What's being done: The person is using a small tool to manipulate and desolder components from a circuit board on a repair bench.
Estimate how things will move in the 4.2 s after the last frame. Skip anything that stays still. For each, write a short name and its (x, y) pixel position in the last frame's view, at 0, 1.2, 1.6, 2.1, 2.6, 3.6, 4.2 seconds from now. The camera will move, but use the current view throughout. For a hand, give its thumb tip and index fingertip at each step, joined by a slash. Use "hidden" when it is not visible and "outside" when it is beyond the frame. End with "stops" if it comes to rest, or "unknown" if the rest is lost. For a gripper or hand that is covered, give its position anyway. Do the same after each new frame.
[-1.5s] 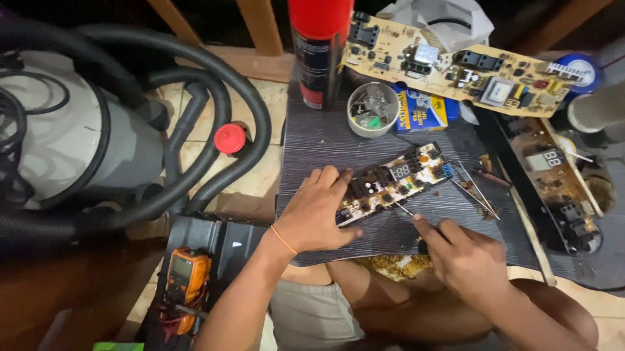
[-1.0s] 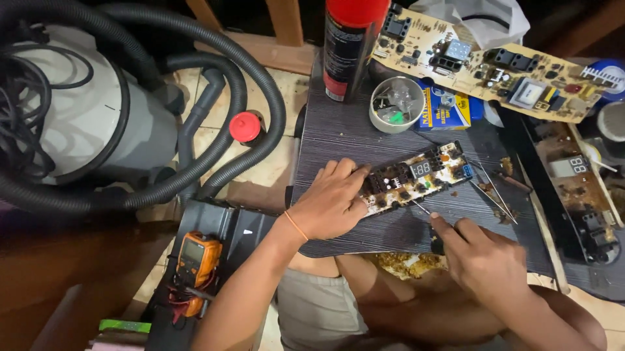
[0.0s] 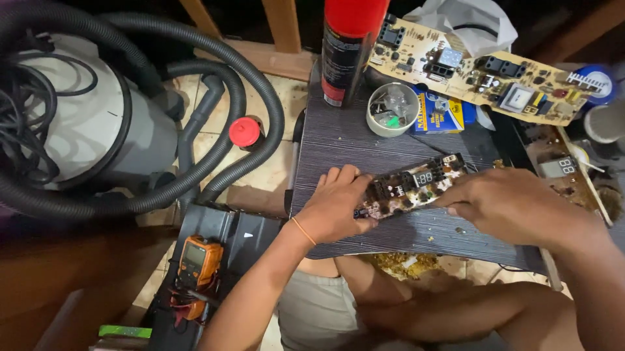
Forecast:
small screwdriver with dark handle: (436, 204) hidden (409, 225) (409, 229) stops
left hand: (369, 224)/(368, 177) (372, 228)/(371, 179) (373, 221)/(371, 181) (374, 220)/(370, 178) (373, 219)/(369, 177) (378, 213)/(369, 177) (367, 189)/(369, 186)
right hand: (458, 210)/(444, 209) (421, 218)/(421, 232) (426, 245)/(421, 231) (436, 255)/(413, 225) stops

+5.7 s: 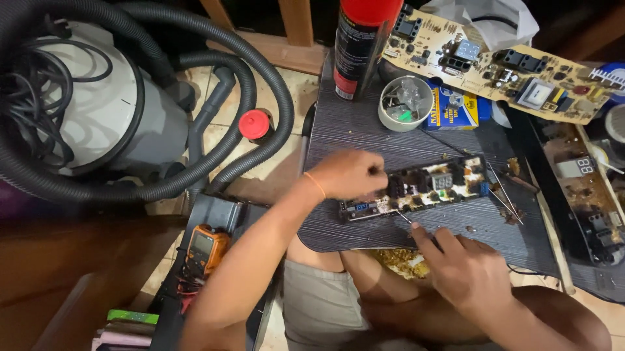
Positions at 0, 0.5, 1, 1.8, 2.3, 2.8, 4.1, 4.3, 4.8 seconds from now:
narrow circuit board with digit display in black tray: (415, 188) (417, 185) (414, 201) (421, 208) (431, 217) (416, 197) (399, 191) stops
small screwdriver with dark handle: (413, 225) (418, 210) (485, 170) (481, 196) (477, 232) (474, 229) (433, 204) (434, 205) (415, 217)
left hand: (379, 182)/(374, 185) (381, 180)/(372, 182) (379, 192)/(372, 191) outside (455, 252)/(426, 192) (385, 192)/(380, 195) (391, 219)/(376, 170) (381, 215)/(375, 170) (388, 220)/(382, 187)
right hand: (445, 251)/(418, 224) (436, 224)/(421, 212) (485, 189)/(487, 168) (461, 222)/(469, 220) (443, 242)/(456, 244) (457, 241)/(474, 222) (437, 208)/(429, 212) (448, 211)/(435, 206) (424, 219)/(413, 216)

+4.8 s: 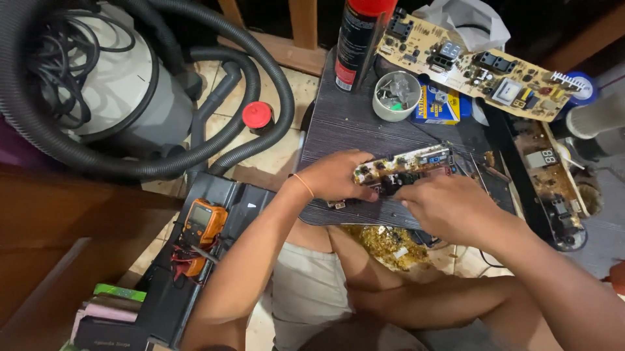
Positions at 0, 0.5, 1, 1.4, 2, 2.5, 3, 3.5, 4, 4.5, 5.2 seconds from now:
left hand: (377, 201)/(373, 173) (385, 195)/(378, 163) (380, 169)/(371, 177) (382, 170)/(373, 169) (378, 169)/(378, 158) (379, 169)/(378, 160) (376, 167)/(377, 158) (380, 188)/(377, 163) (387, 190)/(374, 173) (386, 184)/(376, 155) (378, 185)/(374, 153)
right hand: (409, 200)/(399, 199) (399, 188)/(398, 200) (406, 198)/(402, 208) (410, 204)/(407, 213) (411, 212)/(398, 211) (408, 220)/(401, 217) (416, 230)/(400, 205) (414, 206)/(399, 207) (404, 195)/(398, 201) (416, 217)/(397, 213) (411, 232)/(397, 202)

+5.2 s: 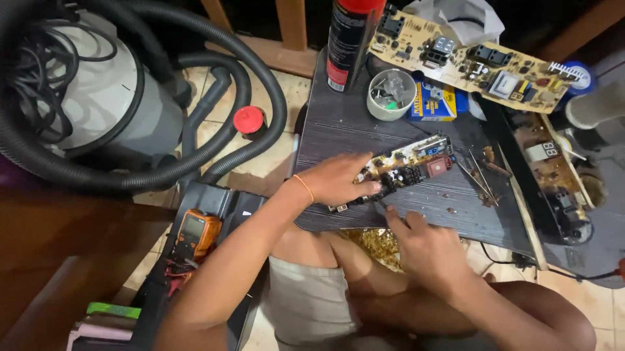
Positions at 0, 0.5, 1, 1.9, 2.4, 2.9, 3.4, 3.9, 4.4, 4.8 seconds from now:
small screwdriver with dark handle: (389, 209) (386, 208) (387, 209) (439, 191) (440, 187) (440, 184) (438, 187) (430, 188) (423, 189) (421, 197)
left hand: (372, 188)/(367, 155) (372, 188)/(367, 155) (372, 188)/(367, 156) (379, 194)/(364, 173) (379, 191)/(366, 167) (372, 193)/(368, 162) stops
right hand: (408, 235)/(392, 205) (407, 238)/(392, 207) (409, 241)/(393, 208) (454, 194)/(441, 195) (437, 185)/(431, 190) (453, 189)/(436, 188) (454, 188)/(438, 187) (436, 188)/(430, 195) (444, 202)/(430, 204) (442, 214)/(426, 202)

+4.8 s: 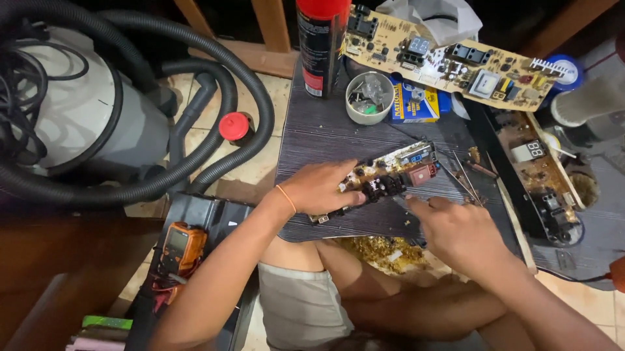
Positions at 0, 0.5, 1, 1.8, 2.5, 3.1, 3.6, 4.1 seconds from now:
right hand: (429, 217)/(413, 205) (427, 223)/(413, 207) (428, 223)/(412, 207) (426, 224)/(413, 206) (425, 225)/(411, 206) (425, 224)/(409, 206) (425, 224)/(411, 206) (429, 197)/(420, 196)

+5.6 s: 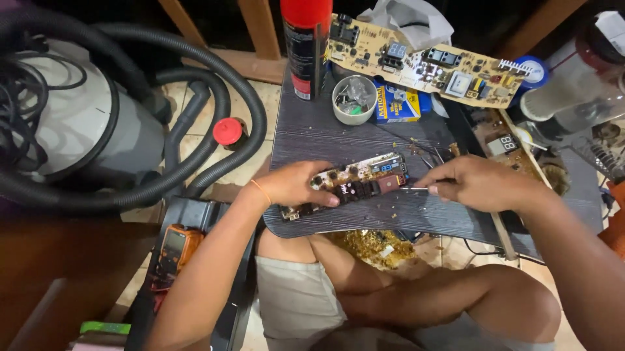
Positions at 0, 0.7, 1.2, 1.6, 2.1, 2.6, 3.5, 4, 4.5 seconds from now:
narrow circuit board with digit display in black tray: (345, 186) (348, 185) (349, 184) (348, 184) (346, 186) (349, 184) (321, 175) stops
small screwdriver with dark handle: (427, 188) (418, 188) (412, 188) (411, 190) (410, 190) (411, 188) (375, 172) stops
left hand: (332, 205)/(330, 169) (334, 205)/(331, 165) (337, 199)/(332, 163) (338, 197)/(331, 164) (339, 163)/(329, 177) (377, 155)/(367, 165) (339, 138)/(331, 159) stops
right hand: (440, 190)/(422, 190) (431, 189)/(418, 188) (435, 197)/(416, 193) (430, 213)/(415, 189) (427, 212)/(417, 193) (430, 195)/(421, 202) (395, 178)/(381, 175) (399, 190)/(379, 177) (400, 195)/(380, 180)

